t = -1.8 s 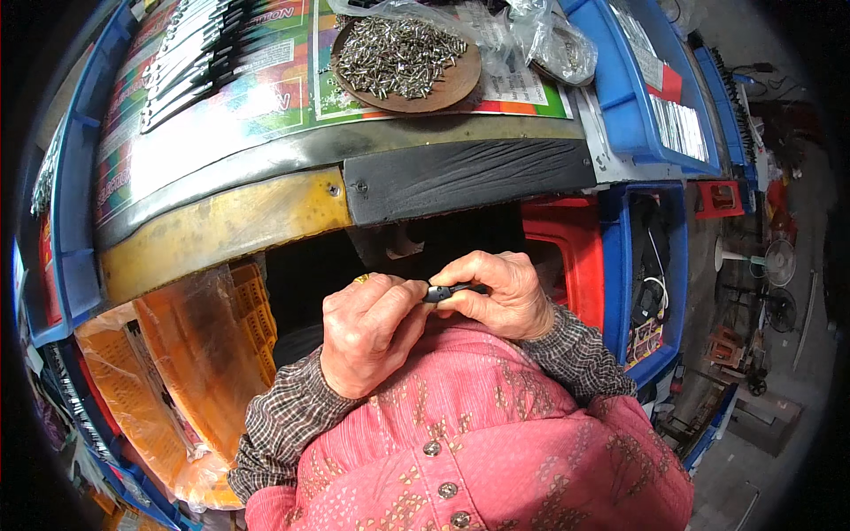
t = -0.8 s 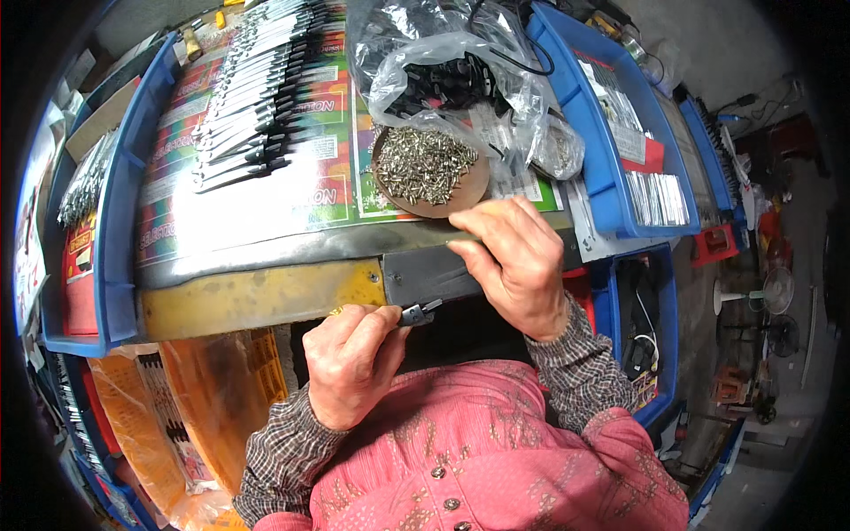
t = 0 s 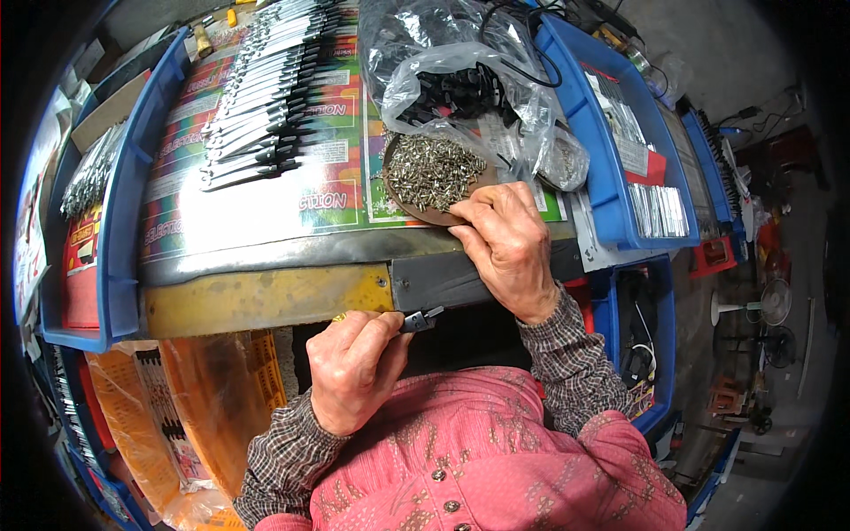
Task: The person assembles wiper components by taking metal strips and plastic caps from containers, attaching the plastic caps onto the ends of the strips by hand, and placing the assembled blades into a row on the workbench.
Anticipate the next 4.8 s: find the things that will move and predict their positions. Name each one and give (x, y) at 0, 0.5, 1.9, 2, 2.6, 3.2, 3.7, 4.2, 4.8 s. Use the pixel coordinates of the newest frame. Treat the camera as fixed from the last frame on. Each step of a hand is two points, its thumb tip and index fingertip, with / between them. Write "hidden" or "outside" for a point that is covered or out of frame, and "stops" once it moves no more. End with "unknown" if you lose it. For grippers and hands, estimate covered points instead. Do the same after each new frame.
metal strip assembly with black cap: (414, 321) (413, 324) (434, 342) (431, 342) (432, 339) (438, 338) stops
left hand: (401, 334)/(398, 321) (399, 335)/(398, 323) (426, 353)/(425, 340) (424, 353)/(423, 339) (415, 352)/(422, 336) (424, 349)/(430, 332) (421, 354)/(428, 335) (423, 353)/(431, 335) (422, 354)/(424, 340)
right hand: (460, 232)/(460, 206) (455, 228)/(458, 204) (442, 334)/(448, 326) (441, 334)/(448, 326) (440, 341)/(444, 332) (440, 333)/(436, 336) (443, 339)/(428, 330) (441, 331)/(435, 334) (447, 337)/(435, 334)

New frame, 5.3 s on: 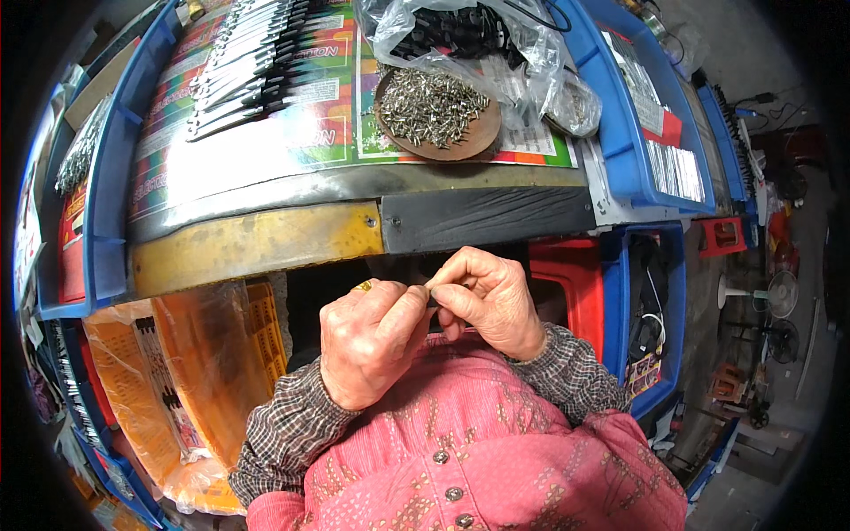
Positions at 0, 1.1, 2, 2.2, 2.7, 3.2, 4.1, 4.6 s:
metal strip assembly with black cap: (432, 299) (407, 263) (409, 264) (412, 270) (430, 285) stops
small metal pin: hidden hidden (456, 167) (458, 212) (442, 281) stops
left hand: (415, 312)/(422, 294) (394, 275)/(389, 264) (392, 279)/(387, 266) (397, 283)/(392, 270) (418, 301)/(412, 289) stops
right hand: (433, 287)/(434, 292) (464, 176)/(466, 142) (467, 169)/(472, 158) (465, 207)/(475, 198) (445, 283)/(456, 275) (443, 286)/(452, 277) (449, 284)/(449, 262) (441, 284)/(430, 272)

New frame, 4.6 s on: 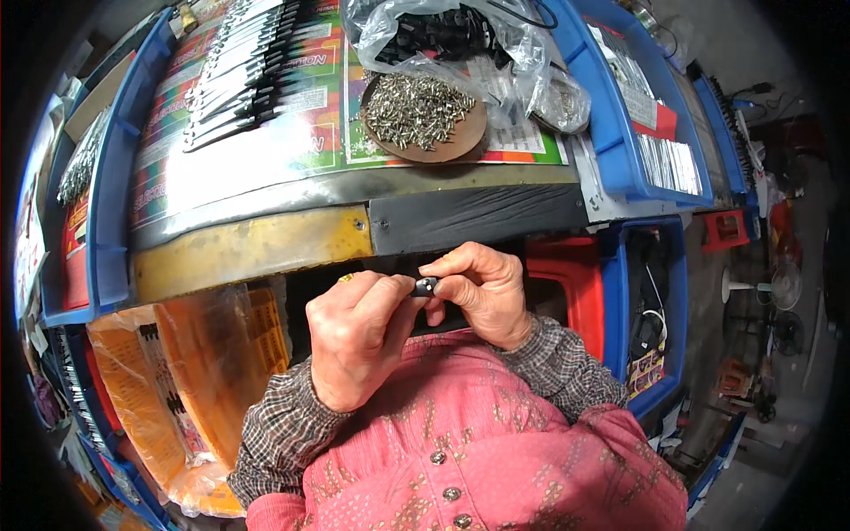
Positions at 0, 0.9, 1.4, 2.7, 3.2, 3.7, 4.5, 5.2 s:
metal strip assembly with black cap: (422, 287) (419, 293) (421, 294) (245, 116) (261, 34) (275, 21) hidden hidden
left hand: (410, 300)/(409, 289) (407, 304)/(403, 294) (404, 306)/(408, 289) (240, 128)/(232, 115) (258, 41)/(264, 25) (269, 27)/(278, 15) (250, 61)/(259, 42) (106, 174)/(107, 166)
right hand: (433, 286)/(422, 275) (431, 291)/(421, 280) (434, 283)/(423, 283) (450, 256)/(445, 246) (448, 276)/(444, 259) (446, 281)/(445, 261) (448, 264)/(445, 252) (464, 247)/(457, 239)

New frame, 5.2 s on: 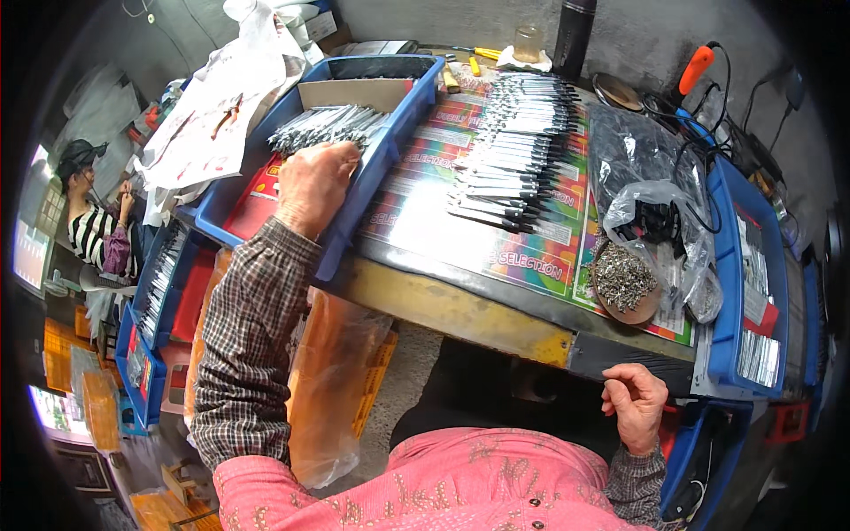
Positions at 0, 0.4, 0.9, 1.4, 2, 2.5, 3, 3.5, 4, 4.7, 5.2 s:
metal strip with pointed tip: hidden hidden hidden hidden hidden (403, 194) (486, 264) (573, 354) (585, 406) stops
flat metal strip: hidden hidden hidden hidden hidden (727, 325) (737, 330) (699, 389) (597, 410) (592, 408) (588, 407)
left hand: (349, 163)/(352, 158) (324, 188)/(325, 188) (298, 169)/(302, 167) (289, 164)/(286, 164) (305, 155)/(304, 148) (397, 208)/(397, 203) (481, 282)/(480, 268) (569, 360)/(572, 353) (588, 402)/(595, 391) stops
right hand: (608, 382)/(606, 375) (611, 380)/(608, 374) (632, 388)/(636, 382) (751, 357)/(751, 357) (731, 324)/(729, 310) (729, 324)/(734, 317) (733, 338)/(736, 338) (697, 381)/(698, 384) (585, 414)/(603, 369) (577, 415)/(599, 368) (575, 414)/(593, 367)

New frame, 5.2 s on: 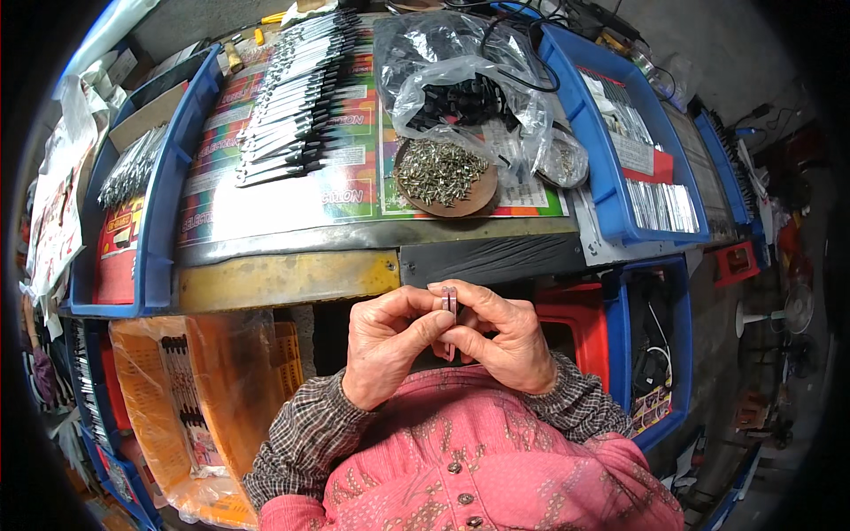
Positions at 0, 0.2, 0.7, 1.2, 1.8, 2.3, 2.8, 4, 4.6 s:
metal strip with pointed tip: (444, 321) (443, 318) (442, 344) (442, 306) (441, 273) (427, 272) (427, 273) (438, 294) (451, 321)
flat metal strip: (453, 323) (451, 319) (449, 346) (446, 309) (444, 278) (429, 278) (428, 279) (440, 300) (453, 325)
black plastic cap: hidden hidden hidden hidden hidden hidden (502, 169) (498, 251) (483, 303)
left hand: (445, 316)/(452, 307) (444, 311)/(449, 302) (446, 338)/(452, 334) (457, 314)/(450, 294) (443, 283)/(440, 271) (419, 285)/(422, 270) (419, 286)/(421, 271) (431, 304)/(432, 291) (449, 329)/(450, 313)
right hand: (445, 335)/(436, 278) (441, 329)/(435, 274) (459, 330)/(449, 309) (462, 297)/(461, 285) (451, 272)/(449, 261) (501, 171)/(506, 163) (508, 173)/(513, 163) (495, 263)/(494, 238) (486, 309)/(485, 285)

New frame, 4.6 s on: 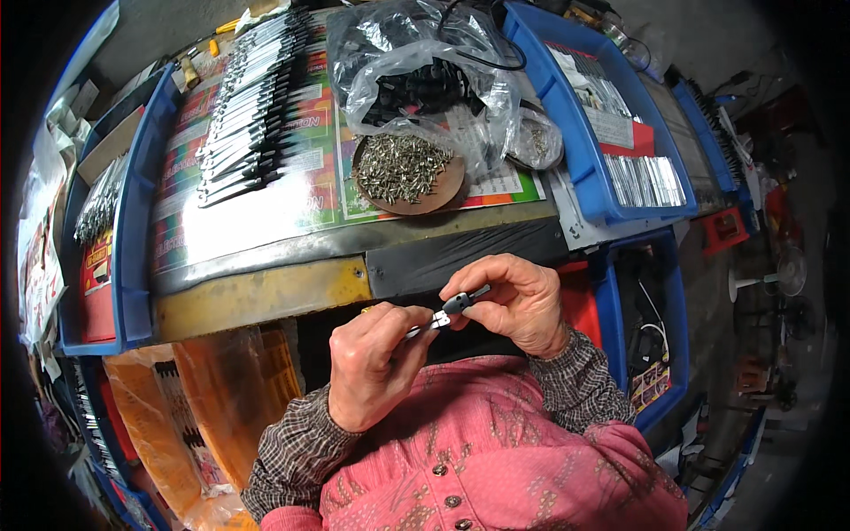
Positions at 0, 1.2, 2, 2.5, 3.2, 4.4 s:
metal strip with pointed tip: (428, 324) (428, 348) hidden hidden hidden hidden
flat metal strip: (430, 328) (431, 351) hidden hidden hidden hidden
black plastic cap: (460, 303) (442, 338) (438, 353) (442, 352) (439, 343) hidden
left hand: (427, 332)/(425, 317) (424, 354)/(426, 338) (426, 365)/(423, 352) (427, 364)/(428, 350) (423, 355)/(422, 342) unknown
right hand: (463, 308)/(460, 284) (444, 346)/(435, 325) (439, 357)/(435, 343) (442, 358)/(436, 344) (439, 350)/(433, 334) (440, 219)/(437, 192)

